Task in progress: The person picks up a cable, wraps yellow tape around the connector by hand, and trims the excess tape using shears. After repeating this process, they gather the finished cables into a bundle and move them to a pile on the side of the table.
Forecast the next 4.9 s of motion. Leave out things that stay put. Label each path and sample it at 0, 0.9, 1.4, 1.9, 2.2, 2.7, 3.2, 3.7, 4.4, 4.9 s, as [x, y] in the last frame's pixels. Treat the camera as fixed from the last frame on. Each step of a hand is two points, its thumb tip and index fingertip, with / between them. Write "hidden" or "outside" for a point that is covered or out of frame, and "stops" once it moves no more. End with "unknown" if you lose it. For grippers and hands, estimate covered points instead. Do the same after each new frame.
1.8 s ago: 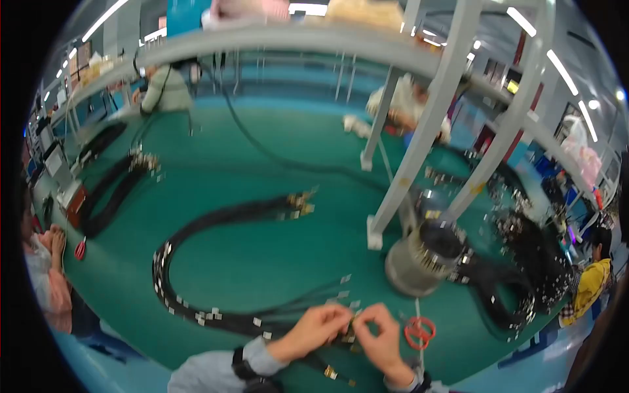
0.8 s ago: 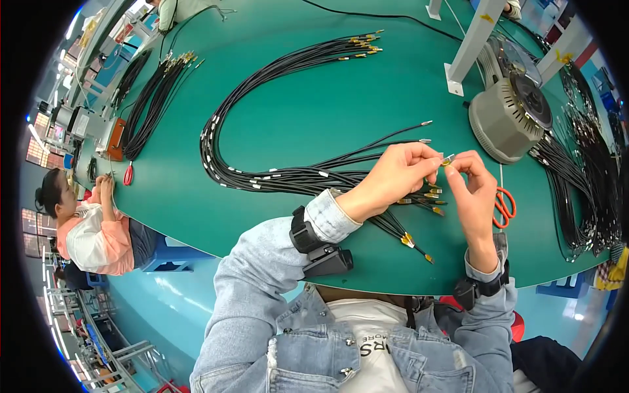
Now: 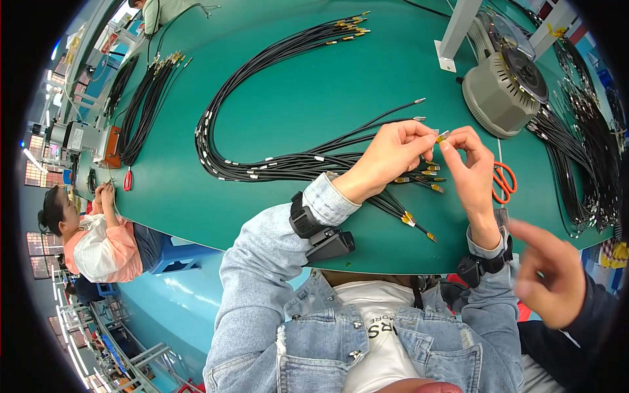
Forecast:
black cable with metal connector: [432, 141] [421, 142] [418, 140] [418, 133] [422, 140] [421, 136] [422, 134] [425, 138] [426, 141] [433, 140]
piece of yellow tape: [440, 139] [428, 140] [430, 138] [433, 131] [436, 139] [432, 132] [435, 132] [436, 135] [435, 138] [442, 138]
right hand: [458, 179]/[450, 161] [434, 146]/[434, 148] [433, 150]/[432, 151] unknown

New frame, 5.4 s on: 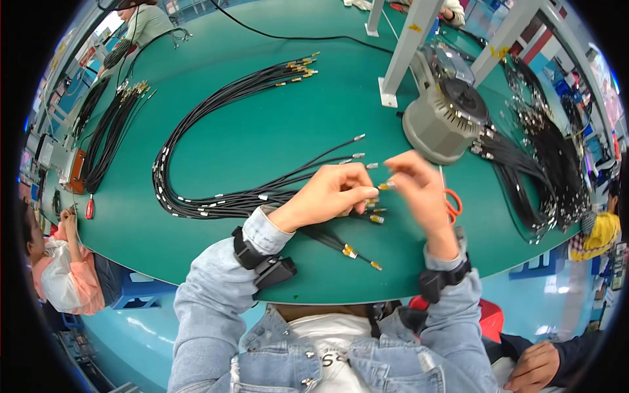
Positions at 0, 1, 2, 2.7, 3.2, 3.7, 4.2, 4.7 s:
left hand: [376, 191]/[370, 192] [351, 169]/[348, 164] [373, 170]/[378, 166] [373, 172]/[379, 167] [375, 172]/[380, 170] [372, 162]/[371, 171] [374, 172]/[373, 169] [372, 170]/[369, 168]
right hand: [398, 172]/[396, 163] [478, 121]/[473, 122] [383, 173]/[381, 175] [386, 172]/[384, 175] [385, 173]/[385, 176] [382, 177]/[380, 177] [386, 172]/[381, 173] [386, 173]/[382, 171]

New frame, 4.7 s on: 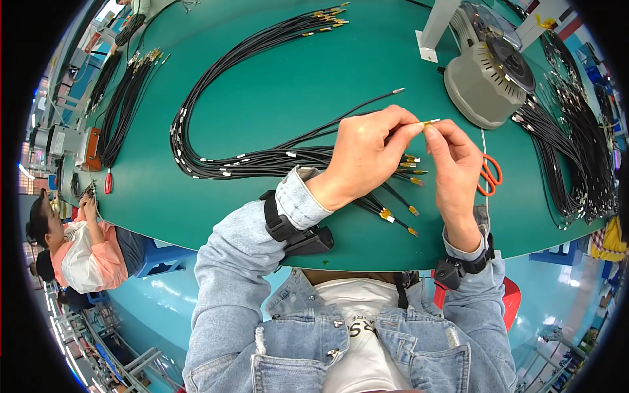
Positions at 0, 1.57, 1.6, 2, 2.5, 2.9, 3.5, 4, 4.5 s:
left hand: [415, 130]/[412, 128] [415, 127]/[419, 116] [415, 127]/[420, 116] [415, 133]/[419, 112] [410, 135]/[421, 119] [415, 131]/[419, 118] [417, 128]/[417, 125] [417, 127]/[414, 136] [417, 126]/[417, 145]
right hand: [429, 134]/[425, 132] [429, 137]/[428, 136] [429, 137]/[429, 136] [433, 140]/[433, 139] [434, 140]/[432, 143] [431, 140]/[431, 141] [432, 136]/[430, 137] stops

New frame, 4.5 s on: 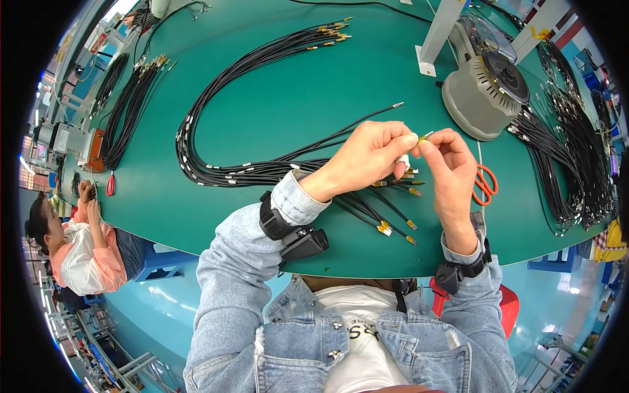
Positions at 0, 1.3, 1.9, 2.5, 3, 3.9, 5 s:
black cable with metal connector: hidden [381, 128] [377, 131] [384, 140] [382, 147] stops
piece of yellow tape: hidden hidden [497, 93] [398, 152] [390, 146] stops
left hand: [415, 138]/[415, 156] [380, 131]/[375, 126] [375, 134]/[372, 128] [383, 143]/[384, 145] [381, 149]/[385, 148] [383, 148]/[387, 140] [382, 152]/[386, 135]
right hand: [426, 147]/[426, 145] [504, 90]/[494, 93] [505, 96]/[494, 94] [399, 161]/[400, 163] [392, 155]/[393, 156] stops

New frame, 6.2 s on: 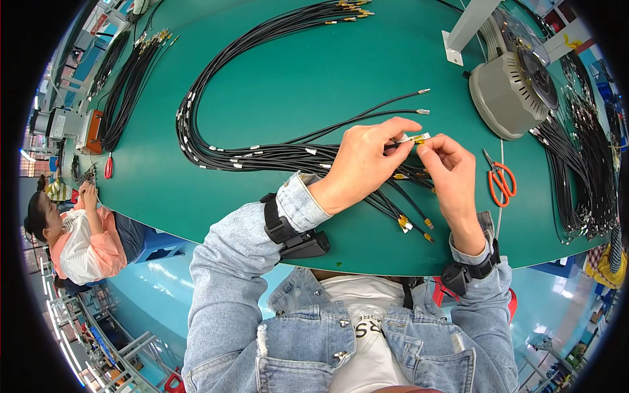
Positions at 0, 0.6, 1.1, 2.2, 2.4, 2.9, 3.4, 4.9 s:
black cable with metal connector: [405, 141] [405, 142] [406, 142] [408, 137] [409, 138] [407, 135] [404, 120] [395, 107]
piece of yellow tape: [420, 140] [419, 140] [419, 140] [419, 137] [419, 138] [418, 133] [414, 118] [406, 102]
left hand: [409, 144]/[413, 130] [408, 144]/[413, 128] [408, 145]/[413, 131] [408, 143]/[409, 136] [408, 142]/[408, 136] [406, 135]/[402, 134] [404, 121]/[401, 125] [398, 104]/[395, 110]
right hand: [420, 149]/[421, 152] [420, 150]/[420, 153] [420, 150]/[420, 152] [425, 146]/[417, 146] [424, 145]/[416, 146] [421, 140]/[415, 141] [416, 123]/[412, 123] [412, 108]/[408, 109]

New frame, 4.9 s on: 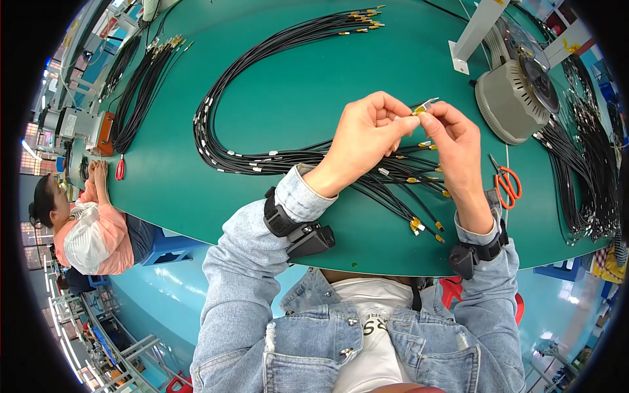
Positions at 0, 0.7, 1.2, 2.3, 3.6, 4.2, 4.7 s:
black cable with metal connector: [421, 123] [421, 123] [421, 123] [421, 123] [421, 123] [431, 121] [445, 130]
left hand: [412, 113]/[408, 119] [411, 113]/[411, 125] [416, 122]/[413, 130] [347, 145]/[339, 135] [415, 116]/[413, 104] [427, 124]/[427, 118] [439, 133]/[439, 128]
right hand: [424, 117]/[420, 118] [424, 114]/[418, 111] [435, 119]/[420, 119] [511, 118]/[543, 112] [535, 147]/[526, 139] [537, 154]/[530, 146] [551, 110]/[542, 114]

